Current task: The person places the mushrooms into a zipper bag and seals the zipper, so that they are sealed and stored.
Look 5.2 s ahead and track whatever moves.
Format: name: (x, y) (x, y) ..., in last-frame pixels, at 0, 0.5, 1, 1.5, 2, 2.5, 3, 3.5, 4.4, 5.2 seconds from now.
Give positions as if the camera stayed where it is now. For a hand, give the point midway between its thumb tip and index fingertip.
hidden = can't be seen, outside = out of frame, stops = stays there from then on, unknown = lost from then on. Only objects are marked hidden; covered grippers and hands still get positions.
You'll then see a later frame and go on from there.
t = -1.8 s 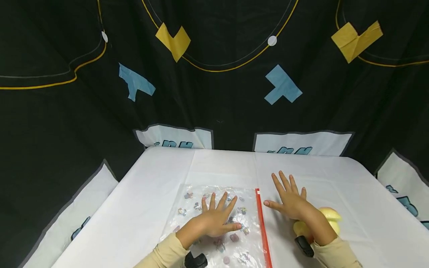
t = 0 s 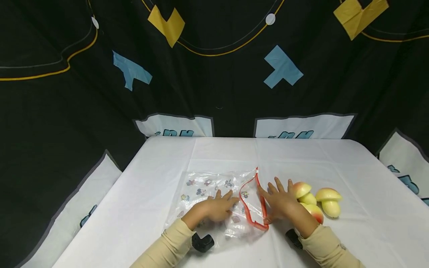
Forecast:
clear zipper bag with red seal: (217, 207) (216, 210) (216, 212) (217, 211) (218, 211) (219, 211) (216, 212) (213, 210) (208, 211) (207, 212)
yellow mushroom with reddish cap: (304, 193) (304, 193) (304, 193) (304, 193) (304, 193) (304, 193) (304, 193) (304, 193) (240, 197) (230, 198)
left hand: (231, 205) (227, 202) (223, 198) (218, 201) (216, 195) stops

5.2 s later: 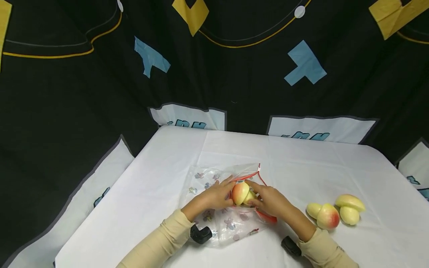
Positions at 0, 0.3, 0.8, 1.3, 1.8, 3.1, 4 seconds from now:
yellow mushroom with reddish cap: (243, 194) (243, 188) (235, 183) (222, 175) (220, 174) (230, 178) (230, 178)
yellow mushroom with reddish cap: (324, 215) (324, 215) (324, 215) (324, 215) (324, 215) (316, 214) (250, 191)
right hand: (241, 191) (240, 185) (228, 183) (227, 183) (226, 183) (303, 212) (245, 191)

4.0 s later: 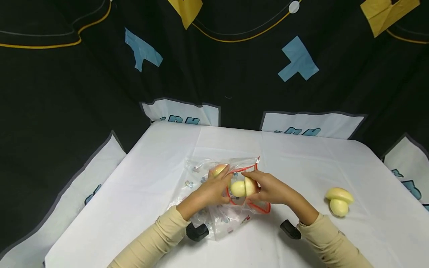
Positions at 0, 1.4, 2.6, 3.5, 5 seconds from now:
yellow mushroom with reddish cap: (244, 187) (229, 196) (222, 214) stops
yellow mushroom with wide cap: (339, 201) (339, 201) (339, 201) hidden (237, 192)
right hand: (240, 186) (222, 190) (235, 189) unknown

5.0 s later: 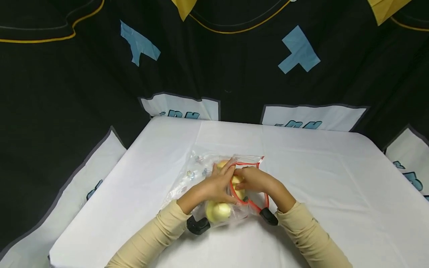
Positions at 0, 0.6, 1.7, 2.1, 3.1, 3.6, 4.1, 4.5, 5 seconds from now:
yellow mushroom with wide cap: (237, 187) (233, 182) (206, 183) (218, 183) stops
left hand: (233, 182) (235, 180) (236, 183) (237, 185) (251, 218) (257, 234) (261, 237) (270, 232) (259, 147)
right hand: (229, 182) (223, 177) (226, 185) (248, 160) (259, 153) (259, 151) (257, 153) (256, 154) (256, 158)

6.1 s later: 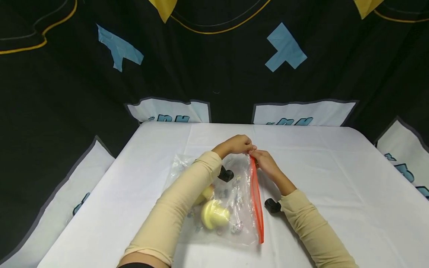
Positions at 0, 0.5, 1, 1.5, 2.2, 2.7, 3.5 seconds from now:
clear zipper bag with red seal: (216, 198) (218, 193) (218, 191) (221, 190) (229, 185) (226, 190) (226, 190)
left hand: (246, 151) (242, 143) (242, 140) (246, 138) (252, 127) (212, 148) (220, 184)
right hand: (243, 154) (242, 162) (248, 186) (258, 207) (268, 228) (248, 166) (233, 187)

